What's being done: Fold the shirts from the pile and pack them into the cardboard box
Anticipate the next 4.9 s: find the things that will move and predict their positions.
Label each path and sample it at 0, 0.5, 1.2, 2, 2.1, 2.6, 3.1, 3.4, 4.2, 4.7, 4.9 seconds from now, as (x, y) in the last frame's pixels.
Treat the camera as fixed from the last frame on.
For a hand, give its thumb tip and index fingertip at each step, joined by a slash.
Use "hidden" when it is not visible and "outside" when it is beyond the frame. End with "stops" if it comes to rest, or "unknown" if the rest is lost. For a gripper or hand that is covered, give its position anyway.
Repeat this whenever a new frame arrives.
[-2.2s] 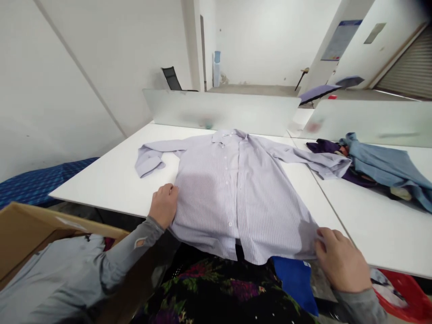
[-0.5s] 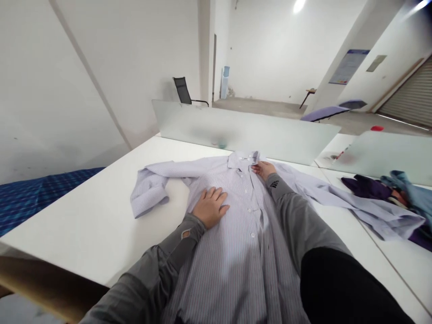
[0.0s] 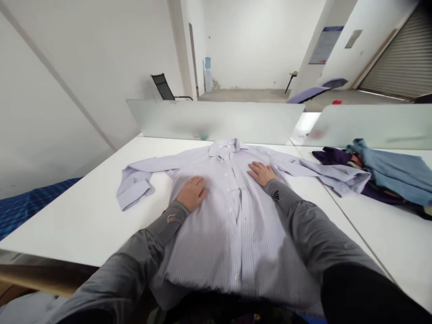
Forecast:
lavender striped button-up shirt: (235, 200) (240, 205) (239, 207) (238, 206) (237, 202) (229, 198) (228, 196) (229, 197) (230, 191) stops
left hand: (208, 190)/(208, 185) (245, 194)/(243, 199) (241, 210)/(238, 214) (247, 243)/(247, 243) (236, 216)/(237, 218) (225, 163)/(224, 159) (230, 148)/(227, 150) (232, 155)/(229, 157) (225, 151)/(226, 152) (225, 150)/(227, 151) (229, 153)/(231, 154)
right hand: (248, 171)/(247, 166) (251, 170)/(250, 167) (285, 167)/(283, 165) (260, 172)/(261, 171) (248, 168)/(247, 164) (233, 174)/(232, 167) (233, 175)/(231, 167) (234, 175)/(232, 167) (234, 157)/(228, 155) (232, 153)/(226, 148) (234, 152)/(229, 144)

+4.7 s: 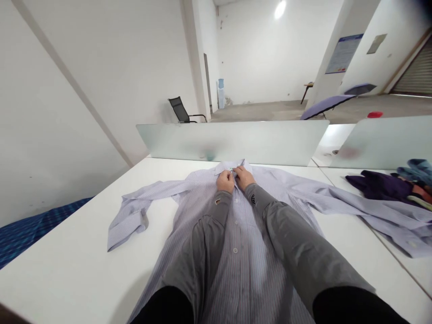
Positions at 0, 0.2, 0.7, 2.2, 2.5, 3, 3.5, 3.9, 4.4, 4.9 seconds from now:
lavender striped button-up shirt: (236, 226) (236, 225) (236, 230) (239, 280) (239, 279) (242, 284) (239, 281) stops
left hand: (231, 174)/(232, 175) (235, 178)/(238, 179) (243, 185)/(243, 180) outside outside outside outside outside outside outside
right hand: (238, 177)/(232, 171) (241, 176)/(235, 166) (250, 218)/(248, 204) outside outside outside outside outside outside outside

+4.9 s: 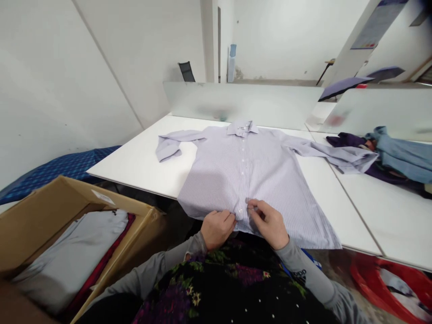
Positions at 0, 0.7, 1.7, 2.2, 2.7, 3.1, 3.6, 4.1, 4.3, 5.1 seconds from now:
lavender striped button-up shirt: (245, 176) (246, 178) (249, 174) (250, 166) (250, 158) (246, 169) stops
left hand: (237, 222)/(232, 224) (237, 219)/(233, 226) (245, 163)/(244, 153) (250, 161)/(250, 153) (251, 160)/(249, 153) (251, 156)/(249, 150) (222, 145)/(224, 144) (212, 144)/(209, 144) (175, 146)/(172, 145) (117, 116)/(121, 114)
right hand: (252, 209)/(248, 203) (253, 210)/(249, 206) (364, 175)/(370, 178) (425, 142)/(424, 147) (344, 63)/(338, 70) (288, 136)/(286, 135) (280, 152)/(277, 151) (277, 149)/(281, 149) stops

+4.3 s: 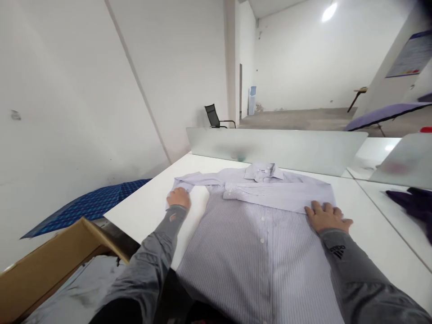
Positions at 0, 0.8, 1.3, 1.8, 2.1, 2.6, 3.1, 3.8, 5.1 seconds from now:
left hand: (185, 194)/(183, 191) (136, 167)/(139, 165) (172, 127)/(178, 126) (256, 157)/(264, 150) (229, 197)/(230, 189) (230, 196)/(229, 188) (221, 186)/(221, 182) (224, 174)/(226, 174) (239, 191)/(236, 184)
right hand: (307, 205)/(313, 203) (307, 206)/(312, 203) (309, 206)/(312, 203) (308, 212)/(312, 205) (319, 208)/(319, 208) (322, 223)/(320, 224) (320, 195)/(321, 200) (338, 203)/(338, 203) (304, 204)/(308, 197)

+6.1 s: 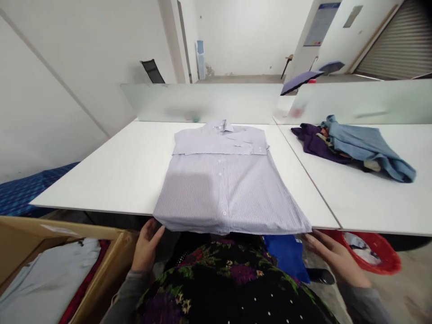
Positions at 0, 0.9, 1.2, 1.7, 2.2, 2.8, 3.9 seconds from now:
lavender striped button-up shirt: (225, 176) (227, 190) (229, 162) (225, 153) (226, 158) (225, 178) (226, 169)
left hand: (162, 226)/(157, 219) (143, 242)/(153, 229) (162, 146)/(167, 145) (186, 147)/(184, 146) (189, 175)/(196, 173) (222, 160)/(222, 151) (230, 178)/(232, 168)
right hand: (309, 236)/(305, 230) (315, 247)/(303, 238) (295, 139)/(292, 147) (260, 144)/(259, 144) (272, 175)/(256, 171) (228, 163)/(227, 153) (255, 141)/(260, 140)

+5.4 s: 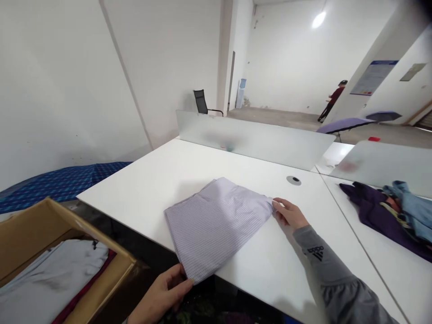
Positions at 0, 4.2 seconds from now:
right hand: (273, 200)/(273, 201) (259, 224)/(254, 223)

